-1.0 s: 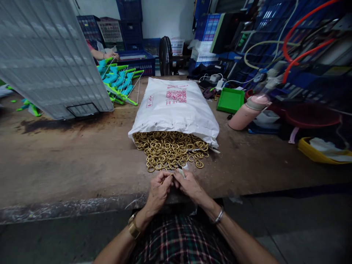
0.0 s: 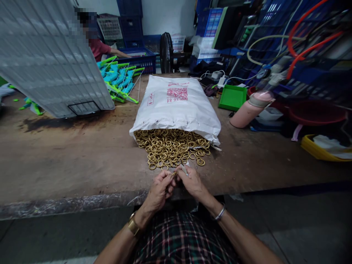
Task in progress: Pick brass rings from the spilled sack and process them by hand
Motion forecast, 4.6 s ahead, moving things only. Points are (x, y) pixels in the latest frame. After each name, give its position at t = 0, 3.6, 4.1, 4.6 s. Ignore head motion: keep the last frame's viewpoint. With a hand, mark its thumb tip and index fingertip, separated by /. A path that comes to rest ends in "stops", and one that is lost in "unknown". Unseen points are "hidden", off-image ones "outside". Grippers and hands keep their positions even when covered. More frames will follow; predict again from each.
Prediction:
small white-handled trimming knife: (184, 170) hidden (195, 176) (188, 179)

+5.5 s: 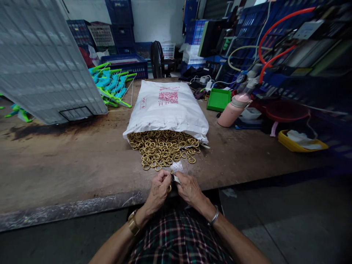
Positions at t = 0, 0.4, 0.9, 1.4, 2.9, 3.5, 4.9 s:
small white-handled trimming knife: (176, 178) (177, 167) (179, 158) (182, 167) (172, 176) (180, 157) (174, 169)
handful of brass rings: (169, 188) (172, 198) (159, 186) (163, 185) hidden (157, 185) hidden
left hand: (172, 175)/(171, 180) (174, 180)/(173, 186) (162, 174)/(164, 178) (166, 170)/(168, 172) (168, 175)/(167, 182) (161, 172)/(163, 174) (168, 174)/(168, 180)
right hand: (180, 183)/(175, 182) (180, 172)/(177, 171) (180, 160)/(178, 159) (176, 168)/(176, 171) (177, 181)/(171, 178) (181, 159)/(181, 155) (168, 170)/(171, 176)

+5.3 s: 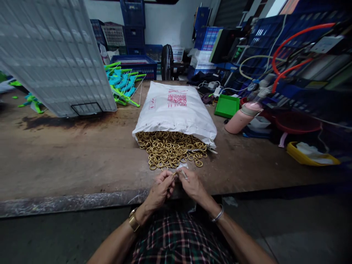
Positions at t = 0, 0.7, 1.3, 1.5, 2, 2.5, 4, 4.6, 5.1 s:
small white-handled trimming knife: (184, 174) (179, 178) (202, 163) (198, 164) (187, 163) (181, 166) stops
handful of brass rings: hidden hidden (169, 187) (167, 185) hidden hidden hidden (161, 181) (162, 184)
brass ring: hidden hidden (197, 165) (191, 164) (176, 168) (172, 169) (173, 170) hidden hidden
left hand: (174, 175)/(173, 180) (176, 178)/(173, 184) (174, 175)/(176, 175) (173, 173)/(172, 176) (175, 172)/(176, 169) (174, 170)/(173, 175) (171, 171)/(170, 177) (164, 165)/(166, 171) (167, 168)/(167, 172)
right hand: (179, 174)/(178, 178) (183, 181)/(176, 177) (202, 164)/(200, 162) (196, 164)/(194, 164) (179, 166)/(178, 165) (173, 167)/(174, 172) (178, 167)/(177, 170) (172, 166)/(173, 172) (170, 165)/(172, 172)

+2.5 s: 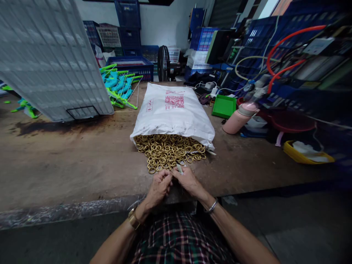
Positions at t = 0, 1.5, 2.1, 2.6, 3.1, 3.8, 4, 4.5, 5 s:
small white-handled trimming knife: (180, 169) (179, 168) (178, 170) (177, 170) (177, 171) (178, 170) (176, 176) (173, 180) (171, 180)
handful of brass rings: hidden hidden (160, 186) (162, 189) (163, 191) (162, 194) (162, 193) hidden hidden
left hand: (173, 174)/(172, 179) (171, 176)/(170, 181) (163, 169)/(165, 175) (166, 173)/(166, 176) (168, 175)/(168, 177) (167, 177)/(167, 181) (167, 177)/(167, 181) (167, 177)/(166, 181) (167, 181)/(165, 187)
right hand: (172, 171)/(173, 176) (178, 170)/(176, 174) (171, 170)/(172, 176) (169, 169)/(172, 176) (169, 172)/(172, 177) (172, 173)/(170, 176) (174, 177)/(172, 181) (176, 182)/(171, 184) (177, 183)/(172, 181)

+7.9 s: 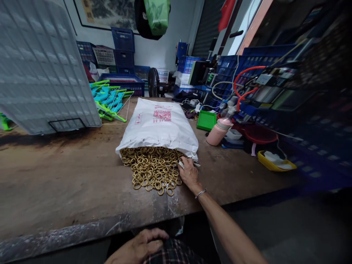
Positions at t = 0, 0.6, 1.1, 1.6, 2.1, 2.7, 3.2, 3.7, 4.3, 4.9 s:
small white-handled trimming knife: (181, 165) (181, 174) (178, 181) (173, 180) (168, 178) (168, 181) (162, 186) (162, 186) (165, 169) (163, 176)
brass ring: hidden hidden (167, 180) (162, 182) (161, 183) (161, 184) (158, 186) (158, 186) hidden hidden
right hand: (181, 165)/(181, 158) (179, 176)/(176, 167) (171, 179)/(168, 177) unknown

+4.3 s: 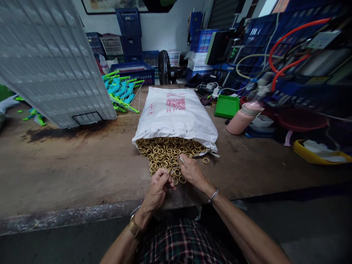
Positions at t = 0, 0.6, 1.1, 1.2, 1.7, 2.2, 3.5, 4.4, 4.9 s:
small white-handled trimming knife: (181, 160) (180, 166) (180, 167) (179, 168) (181, 167) (179, 171) (182, 166) (177, 168) (179, 167)
left hand: (169, 174)/(169, 178) (164, 169)/(165, 173) (166, 173)/(164, 174) (166, 173)/(164, 173) (167, 173)/(166, 172) (171, 174)/(169, 172) (166, 172)/(170, 177) (170, 173)/(171, 175) (170, 172)/(171, 175)
right hand: (180, 161)/(178, 164) (172, 167)/(172, 172) (172, 168)/(173, 174) (171, 169)/(173, 175) (176, 166)/(177, 172) (171, 169)/(170, 169) (175, 164)/(178, 172) (170, 167)/(176, 174) (173, 165)/(176, 172)

